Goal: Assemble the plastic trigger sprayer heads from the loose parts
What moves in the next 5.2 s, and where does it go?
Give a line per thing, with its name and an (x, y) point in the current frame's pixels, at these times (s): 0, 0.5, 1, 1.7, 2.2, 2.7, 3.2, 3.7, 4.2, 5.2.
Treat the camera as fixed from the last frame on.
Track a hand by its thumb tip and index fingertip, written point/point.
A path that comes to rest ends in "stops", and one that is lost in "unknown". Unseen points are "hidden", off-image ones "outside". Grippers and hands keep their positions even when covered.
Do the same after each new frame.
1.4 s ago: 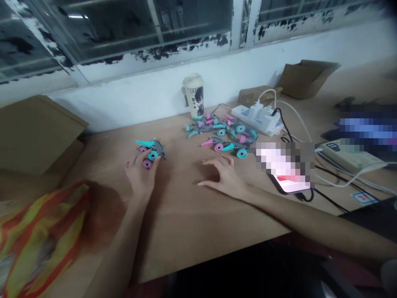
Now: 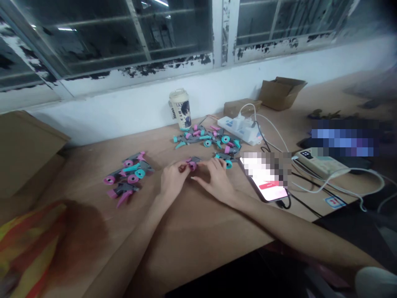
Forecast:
pink and grey trigger sprayer head: (195, 163) (190, 186) (189, 188) (189, 188) (189, 185) (191, 185) (194, 185) (191, 181) stops
left hand: (189, 166)/(190, 168) (185, 191)/(186, 192) (191, 197)/(190, 193) (192, 196)/(190, 192) (189, 195)/(188, 194) (189, 194)/(186, 191) (188, 192)/(189, 195) (184, 185)/(186, 187) (187, 189)/(186, 188) (190, 190)/(191, 192)
right hand: (193, 179)/(196, 168) (185, 200)/(184, 188) (188, 200)/(182, 189) (188, 200)/(182, 190) (189, 196)/(183, 189) (190, 195)/(184, 189) (192, 191)/(189, 187) (189, 189)/(189, 181) (188, 190)/(189, 183) (190, 189)/(191, 185)

